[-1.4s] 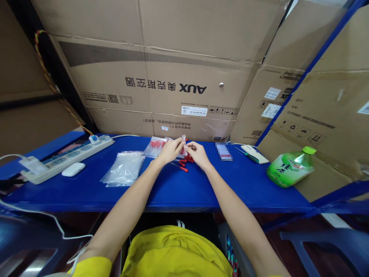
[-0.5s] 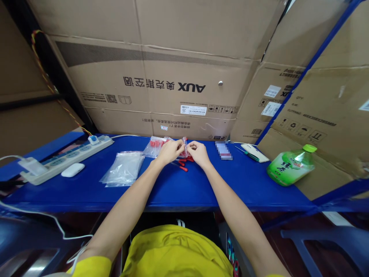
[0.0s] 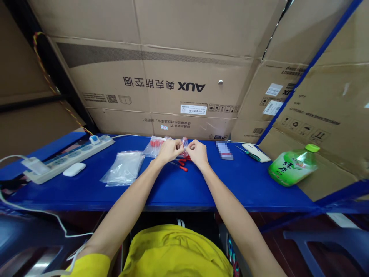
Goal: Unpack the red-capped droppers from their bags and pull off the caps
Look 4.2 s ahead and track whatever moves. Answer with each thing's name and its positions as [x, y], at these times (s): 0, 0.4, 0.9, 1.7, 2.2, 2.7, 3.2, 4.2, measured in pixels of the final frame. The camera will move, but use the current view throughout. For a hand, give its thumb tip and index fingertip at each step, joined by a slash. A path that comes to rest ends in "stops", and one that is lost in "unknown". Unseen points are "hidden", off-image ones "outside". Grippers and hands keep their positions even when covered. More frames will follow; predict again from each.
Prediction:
clear zip bag: [184, 147] [185, 147] [183, 142] [179, 137] [177, 136] [178, 135] stops
bunch of red-capped droppers: [183, 152] [183, 151] [184, 143] [181, 140] stops
left hand: [182, 147]/[180, 150] [183, 141]/[181, 146] [179, 135]/[177, 134] [178, 134]/[173, 129] [175, 133]/[169, 130] [175, 134]/[169, 130] [178, 136]/[171, 131] [181, 138]/[175, 129]
right hand: [188, 147]/[189, 149] [190, 148]/[184, 142] [194, 143]/[189, 137] [188, 144]/[187, 140] [188, 143]/[186, 135] stops

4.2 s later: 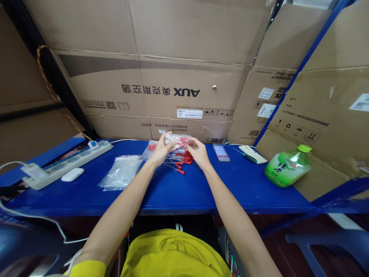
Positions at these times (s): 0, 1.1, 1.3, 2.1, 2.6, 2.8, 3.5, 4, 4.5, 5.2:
clear zip bag: [177, 141] [178, 142] [178, 142] [176, 141] [175, 142] [176, 142] [177, 146] [177, 145] [165, 142] [171, 144]
bunch of red-capped droppers: [180, 142] [181, 144] [180, 144] [180, 144] [180, 144] [180, 143] [182, 147] [182, 146] [186, 147] [185, 153]
left hand: [177, 142]/[173, 133] [179, 143]/[173, 134] [179, 142]/[172, 133] [178, 143]/[171, 135] [176, 141]/[168, 136] [176, 141]/[169, 138] [179, 145]/[175, 143] [176, 143]/[174, 141] [161, 137]/[159, 136] [167, 145]/[165, 141]
right hand: [184, 146]/[184, 140] [185, 147]/[186, 142] [184, 148]/[184, 143] [186, 145]/[186, 145] [187, 144]/[187, 143] [186, 145]/[185, 137] [185, 149]/[184, 141] [185, 148]/[186, 142] [189, 148]/[190, 144] [187, 152]/[186, 150]

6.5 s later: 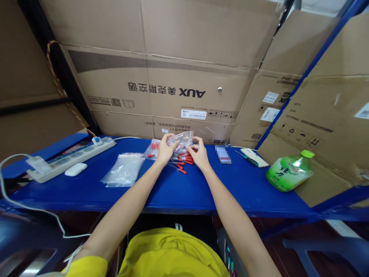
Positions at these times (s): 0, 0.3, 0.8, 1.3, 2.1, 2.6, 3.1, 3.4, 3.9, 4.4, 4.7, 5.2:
clear zip bag: [181, 141] [182, 140] [179, 153] [178, 158] [179, 163] [179, 162] [179, 159] [179, 159] [179, 157] [179, 155] [179, 152] [164, 153]
left hand: [179, 141]/[175, 136] [179, 140]/[173, 134] [178, 139]/[178, 143] [184, 145]/[183, 145] [187, 147]/[186, 150] [185, 145]/[184, 148] [184, 145]/[183, 147] [185, 146]/[185, 147] [184, 143]/[182, 146] [181, 140]/[179, 144] [177, 138]/[176, 141] [162, 135]/[160, 138]
right hand: [187, 146]/[192, 139] [196, 143]/[200, 138] [191, 147]/[194, 139] [187, 148]/[187, 151] [186, 149]/[187, 153] [186, 149]/[187, 152] [186, 148]/[186, 151] [186, 148]/[186, 151] [187, 148]/[190, 152] [189, 145]/[194, 151] [190, 144]/[195, 152] [183, 150]/[185, 156]

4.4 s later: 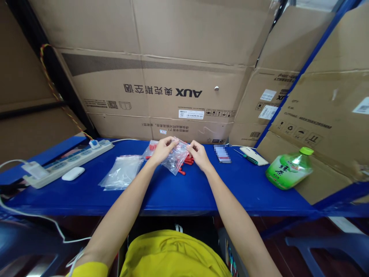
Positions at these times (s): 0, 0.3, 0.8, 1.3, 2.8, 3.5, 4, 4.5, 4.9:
clear zip bag: [176, 156] [176, 154] [160, 154] [127, 170] [122, 173] stops
clear zip bag: [152, 148] [152, 148] [152, 148] [152, 148] [152, 148] [163, 147] [180, 138] [183, 145] [181, 149]
bunch of red-capped droppers: hidden hidden hidden [162, 147] hidden [164, 147] [178, 143] [183, 149] [182, 153]
left hand: [179, 140]/[177, 145] [175, 138]/[173, 142] [159, 136]/[157, 140] [123, 157]/[118, 158] [180, 141]/[174, 141] [162, 147]/[159, 146] [180, 146]/[185, 141] [187, 146]/[185, 149] [185, 144]/[181, 152]
right hand: [187, 146]/[192, 151] [187, 145]/[193, 152] [181, 151]/[183, 156] [175, 160]/[175, 160] [191, 143]/[190, 142] [196, 150]/[194, 148] [196, 142]/[193, 143] [190, 144]/[189, 146] [184, 148]/[185, 151]

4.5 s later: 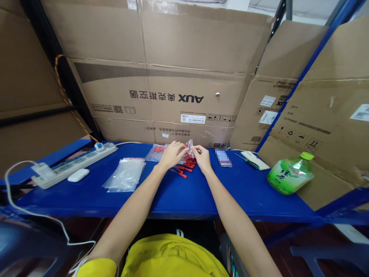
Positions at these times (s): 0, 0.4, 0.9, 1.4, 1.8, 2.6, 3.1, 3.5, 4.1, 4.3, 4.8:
left hand: [188, 150]/[187, 152] [187, 147]/[182, 155] [186, 149]/[184, 155] [186, 152]/[183, 156] [184, 148]/[183, 152] [180, 142]/[178, 143] stops
right hand: [192, 148]/[190, 149] [186, 152]/[187, 154] [188, 151]/[188, 154] [188, 153]/[188, 154] [193, 152]/[188, 151] [196, 151]/[192, 142] [192, 151]/[191, 144] [191, 154]/[190, 145] [187, 155]/[189, 145] [187, 154]/[189, 144] [190, 150]/[191, 143]

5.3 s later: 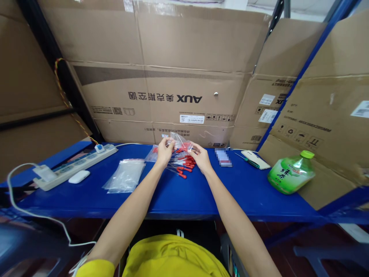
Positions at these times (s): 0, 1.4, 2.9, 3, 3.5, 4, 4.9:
clear zip bag: [180, 143] [182, 143] [183, 144] [181, 144] [164, 138] [174, 141] [180, 141]
bunch of red-capped droppers: [185, 148] [187, 146] [187, 148] [187, 148] [186, 152] [186, 156] [186, 159]
left hand: [176, 142]/[174, 142] [179, 143]/[176, 143] [179, 144]/[178, 145] [175, 143]/[174, 144] [157, 139]/[157, 138] [169, 141]/[167, 141] [174, 141]/[171, 143]
right hand: [188, 151]/[189, 142] [190, 148]/[190, 142] [190, 149]/[192, 148] [191, 149]/[192, 147] [190, 153]/[189, 151] [186, 155]/[186, 153] [193, 148]/[196, 144]

